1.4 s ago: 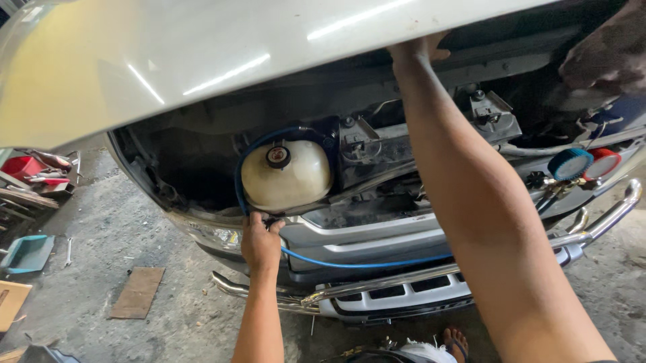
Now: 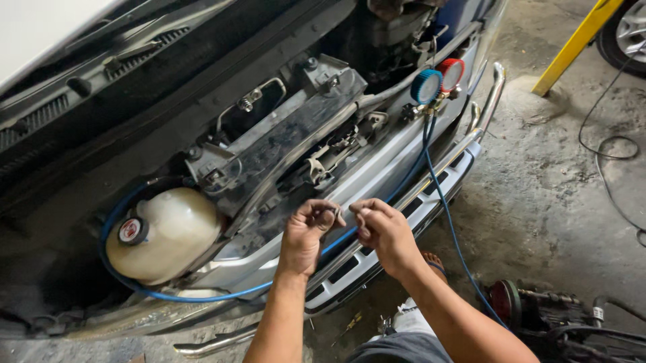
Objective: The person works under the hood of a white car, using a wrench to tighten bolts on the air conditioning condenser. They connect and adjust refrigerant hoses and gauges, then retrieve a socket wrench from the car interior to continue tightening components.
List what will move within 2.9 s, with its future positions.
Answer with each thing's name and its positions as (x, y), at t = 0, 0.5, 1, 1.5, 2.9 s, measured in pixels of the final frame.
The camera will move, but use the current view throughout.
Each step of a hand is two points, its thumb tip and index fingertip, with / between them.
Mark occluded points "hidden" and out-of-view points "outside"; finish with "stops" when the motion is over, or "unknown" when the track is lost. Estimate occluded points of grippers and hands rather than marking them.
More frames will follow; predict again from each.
small metal bolt: (336, 213) (353, 218) (389, 209) (424, 191) hidden
left hand: (332, 213)/(334, 208) (349, 220)/(351, 215) (387, 207)/(388, 206) (423, 187)/(424, 186) (450, 57)/(439, 59)
right hand: (362, 211)/(353, 207) (357, 226)/(359, 220) (391, 213)/(392, 214) (423, 197)/(422, 194) (465, 54)/(467, 50)

